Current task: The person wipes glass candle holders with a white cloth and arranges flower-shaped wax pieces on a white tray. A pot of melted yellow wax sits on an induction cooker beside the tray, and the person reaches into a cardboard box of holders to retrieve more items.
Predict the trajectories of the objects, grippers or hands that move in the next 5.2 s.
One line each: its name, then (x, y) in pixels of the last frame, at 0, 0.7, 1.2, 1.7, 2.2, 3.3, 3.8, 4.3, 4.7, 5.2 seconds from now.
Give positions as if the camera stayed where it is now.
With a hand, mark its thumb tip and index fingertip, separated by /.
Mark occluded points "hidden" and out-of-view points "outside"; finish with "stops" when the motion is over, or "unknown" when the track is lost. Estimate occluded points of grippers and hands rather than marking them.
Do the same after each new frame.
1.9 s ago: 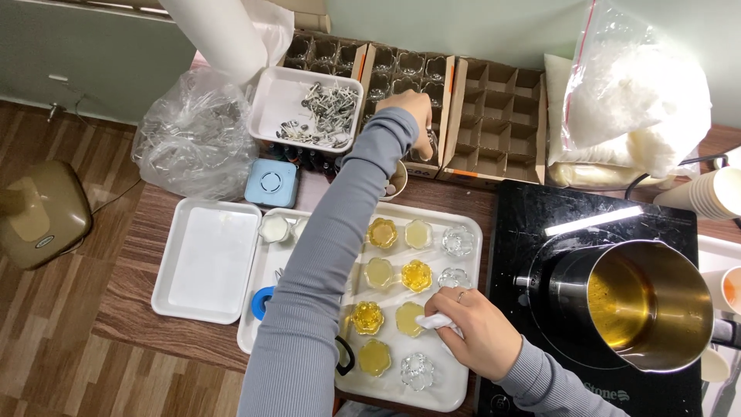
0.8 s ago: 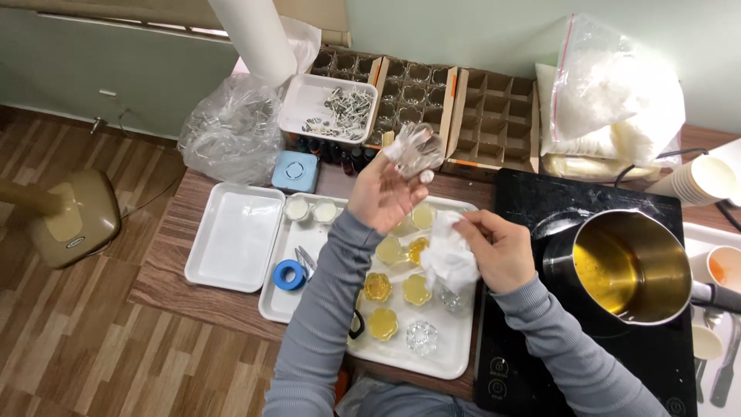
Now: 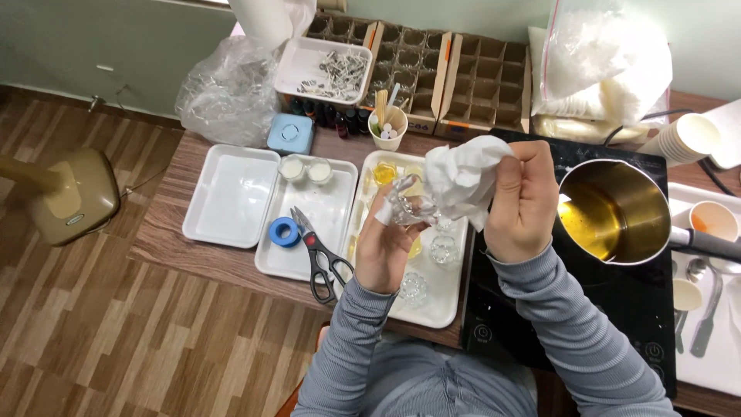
clear glass candle holder: (410, 203) (422, 253) (428, 241) (421, 238) (427, 244) (422, 247) (421, 243) (414, 237) (404, 222) (430, 237)
white cloth: (465, 176) (441, 257) (444, 238) (464, 229) (441, 236) (442, 245) (466, 226) (436, 251) (475, 220) (445, 226)
left hand: (380, 203)/(402, 179) (424, 269)/(425, 228) (422, 262)/(430, 228) (427, 261)/(414, 223) (427, 264)/(425, 234) (437, 273)/(425, 234) (417, 262)/(401, 228) (418, 246)/(406, 224) (410, 243)/(390, 215) (430, 258)/(423, 219)
right hand: (505, 158)/(495, 163) (454, 288)/(441, 270) (458, 253)/(436, 245) (477, 230)/(458, 230) (451, 254)/(441, 251) (435, 245)/(452, 223) (454, 226)/(463, 206) (451, 265)/(428, 233) (470, 233)/(465, 212) (448, 240)/(440, 217)

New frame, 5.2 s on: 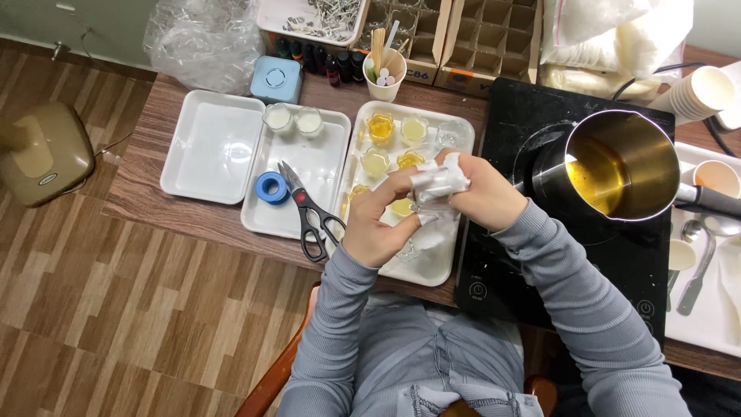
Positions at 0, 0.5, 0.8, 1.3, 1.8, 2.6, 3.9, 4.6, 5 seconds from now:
clear glass candle holder: (426, 192) (425, 192) (415, 188) (414, 183) (425, 188) (422, 197) (418, 198) (431, 200) (421, 196)
white cloth: (441, 182) (475, 163) (450, 191) (451, 204) (473, 150) (430, 194) (438, 206) (460, 204) (444, 197)
left hand: (425, 215)/(419, 173) (422, 214)/(412, 177) (414, 205)/(407, 175) (415, 203)/(404, 173) (420, 208)/(405, 175) (418, 217)/(412, 177) (412, 210)/(415, 180) (428, 214)/(423, 186) (431, 222)/(422, 173)
right hand: (444, 197)/(436, 173) (459, 172)/(464, 154) (445, 192)/(450, 178) (434, 215)/(432, 203) (466, 162)/(464, 148) (450, 199)/(457, 195) (437, 190)/(451, 180) (441, 190)/(444, 178) (443, 194)/(444, 176)

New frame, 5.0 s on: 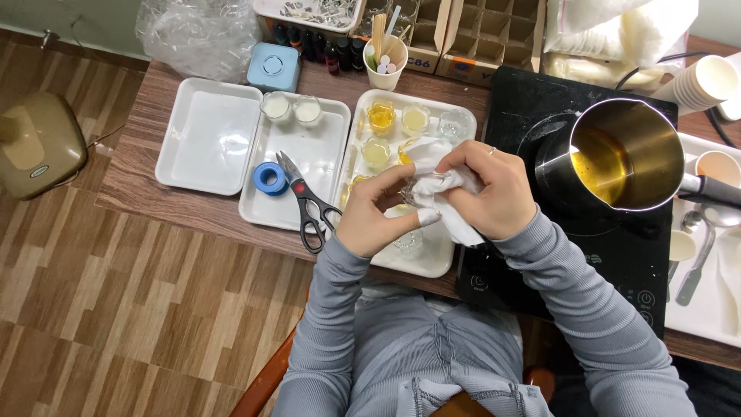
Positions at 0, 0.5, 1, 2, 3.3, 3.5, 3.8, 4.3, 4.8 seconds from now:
clear glass candle holder: (421, 190) (428, 190) (428, 192) (425, 190) (448, 229) (442, 236) stops
left hand: (432, 217)/(423, 167) (446, 209)/(422, 169) (446, 213)/(422, 174) (438, 211)/(423, 169) (416, 251)/(406, 218) (415, 245)/(406, 217) (407, 248)/(404, 218) (400, 250)/(399, 211) (399, 245)/(397, 214)
right hand: (444, 189)/(445, 169) (448, 176)/(450, 161) (440, 189)/(427, 179) (451, 225)/(438, 199) (458, 219)/(453, 211) (451, 222)/(450, 220) (447, 219)/(449, 221) (448, 223)/(450, 216) (445, 225)/(448, 218)

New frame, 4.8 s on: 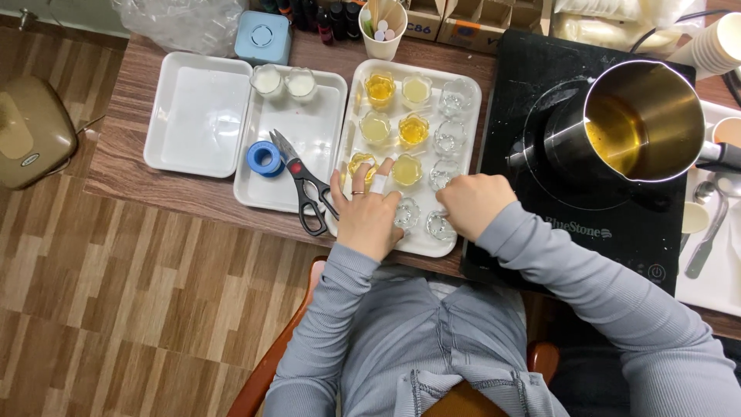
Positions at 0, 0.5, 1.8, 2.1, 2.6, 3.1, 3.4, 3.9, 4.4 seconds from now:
white cloth: hidden hidden (427, 50) (420, 47) (407, 53) stops
left hand: (399, 236)/(396, 204) (409, 238)/(403, 194) (403, 184)/(376, 146) (407, 189)/(391, 156) (403, 185)/(388, 154) (391, 188)/(378, 154) (382, 187)/(368, 156) (378, 185)/(366, 156) (376, 179)/(361, 154)
right hand: (446, 213)/(449, 206) (442, 207)/(445, 194) (449, 57)/(435, 49) (435, 57)/(436, 46) (415, 63)/(416, 62) (417, 45)/(419, 42) (395, 31)/(399, 24) (388, 37)/(383, 35) (394, 18)/(394, 6)

